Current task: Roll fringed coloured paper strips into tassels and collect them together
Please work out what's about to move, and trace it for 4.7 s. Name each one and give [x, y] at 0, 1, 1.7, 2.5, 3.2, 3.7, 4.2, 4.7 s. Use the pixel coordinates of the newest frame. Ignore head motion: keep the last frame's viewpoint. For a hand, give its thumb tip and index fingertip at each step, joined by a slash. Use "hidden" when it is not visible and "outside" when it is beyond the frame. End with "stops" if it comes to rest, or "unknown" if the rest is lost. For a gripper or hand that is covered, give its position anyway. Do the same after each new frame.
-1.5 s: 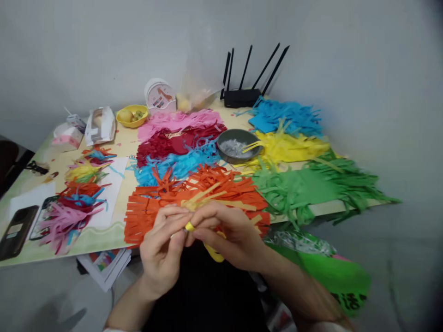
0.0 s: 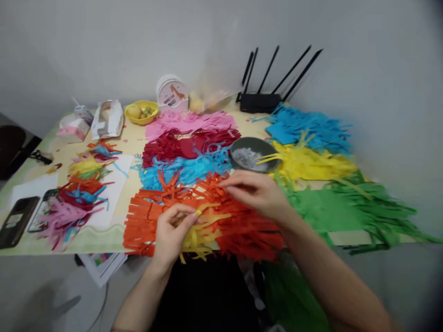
yellow fringed paper strip: [200, 231] [181, 255] [185, 248] [186, 253] [186, 257] [184, 257] [179, 260] [184, 259]
small clear plastic ring: [219, 185] [193, 230] [193, 228] [192, 230] hidden hidden hidden hidden
left hand: [198, 214]/[195, 215] [194, 231]/[191, 235] [192, 230]/[193, 231] [193, 233]/[195, 235] [194, 235]/[190, 237] [187, 235]/[187, 235] [187, 234]/[186, 235] [193, 238]/[190, 235]
right hand: [226, 185]/[219, 184] [193, 231]/[191, 233] [194, 234]/[195, 225] [193, 234]/[195, 229] [191, 233]/[194, 230] [189, 235]/[192, 234] [188, 234]/[190, 232] [191, 235]/[191, 237]

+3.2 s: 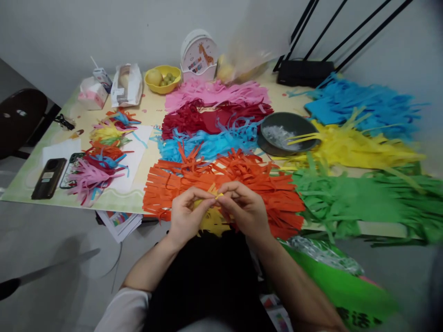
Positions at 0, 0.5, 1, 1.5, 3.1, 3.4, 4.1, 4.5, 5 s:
yellow fringed paper strip: [213, 214] [209, 215] [203, 217] [208, 218] [84, 181] [85, 197] stops
green fringed paper strip: [361, 198] [361, 198] [361, 198] [361, 198] [361, 198] [361, 198] [382, 181] [390, 181] [433, 173]
left hand: [219, 198]/[213, 201] [212, 198]/[210, 199] [212, 197]/[208, 199] [218, 200]/[213, 200] [110, 191]/[115, 187] unknown
right hand: [217, 196]/[217, 196] [214, 198]/[215, 198] [213, 197]/[213, 196] [215, 198]/[214, 201] [286, 210]/[279, 204] [426, 219]/[410, 213] [399, 197]/[386, 200] [396, 194]/[394, 196] [361, 181]/[355, 179]

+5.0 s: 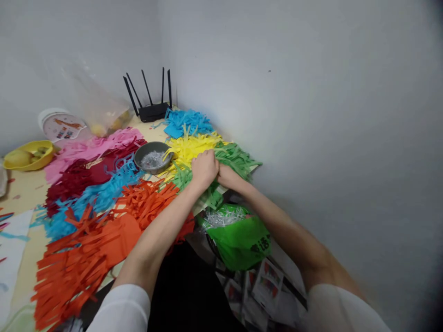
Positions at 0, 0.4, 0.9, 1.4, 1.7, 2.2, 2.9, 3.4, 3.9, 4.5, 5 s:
green fringed paper strip: [221, 157] [192, 154] [74, 181] [81, 236] [74, 226] [74, 237] [82, 242] [77, 238] [79, 238] [81, 240] [89, 238]
left hand: [213, 160]/[214, 159] [167, 155]/[168, 155] [21, 193]/[14, 201] [53, 256]/[61, 247] [37, 252]/[51, 251] [26, 285]/[45, 264] [51, 269]/[45, 277] [25, 271]/[48, 253] [42, 262]/[45, 246] [36, 271]/[53, 253] [55, 262]/[61, 257]

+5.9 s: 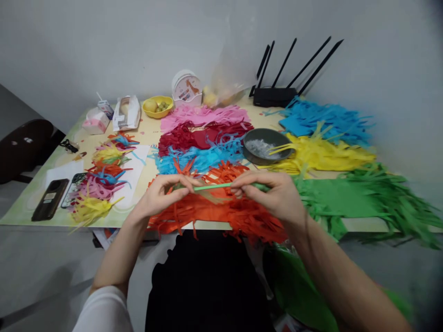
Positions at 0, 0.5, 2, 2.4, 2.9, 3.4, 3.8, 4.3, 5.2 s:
green fringed paper strip: [215, 186] [216, 195] [218, 215] [215, 214] [208, 213] [198, 222] stops
small clear plastic ring: hidden hidden hidden [265, 136] [214, 179] [197, 193] [199, 193] [198, 192] hidden
left hand: [194, 190]/[197, 192] [198, 190]/[204, 190] [195, 199]/[201, 196] [201, 196]/[206, 195] [202, 191]/[204, 186] [196, 194]/[194, 195] [198, 195]/[199, 196] [199, 193]/[198, 192] [199, 197]/[202, 199]
right hand: [238, 187]/[230, 189] [224, 198]/[211, 186] [252, 144]/[255, 141] [265, 139]/[262, 140] [218, 177]/[215, 174] [206, 191]/[199, 189] [201, 197]/[199, 191] [202, 196]/[200, 195] [201, 194]/[203, 195]

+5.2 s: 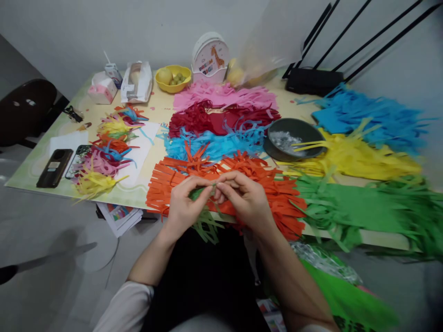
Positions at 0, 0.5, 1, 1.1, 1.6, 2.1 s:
green fringed paper strip: [206, 212] [205, 216] [202, 216] [204, 217] [120, 217] [88, 186]
left hand: [212, 187]/[215, 189] [212, 189]/[214, 187] [216, 192]/[213, 187] [211, 187]/[207, 187] [92, 202]/[89, 196] [117, 182]/[123, 180]
right hand: [215, 184]/[216, 185] [213, 186]/[215, 185] [212, 189]/[215, 192] [217, 182]/[219, 186] [197, 199]/[191, 192] [199, 210]/[196, 211]

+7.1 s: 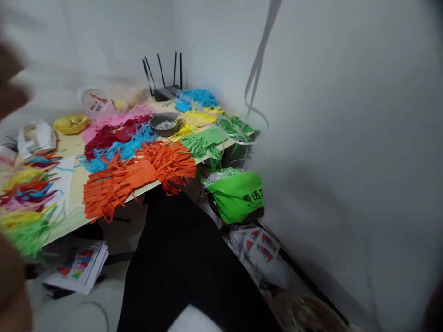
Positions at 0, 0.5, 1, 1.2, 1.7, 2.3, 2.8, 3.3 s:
thin white ribbon: hidden [138, 204] [160, 208] [136, 210] [147, 201] [141, 186] [134, 172] [122, 189]
small clear plastic ring: hidden hidden hidden hidden hidden hidden [134, 166] [127, 178]

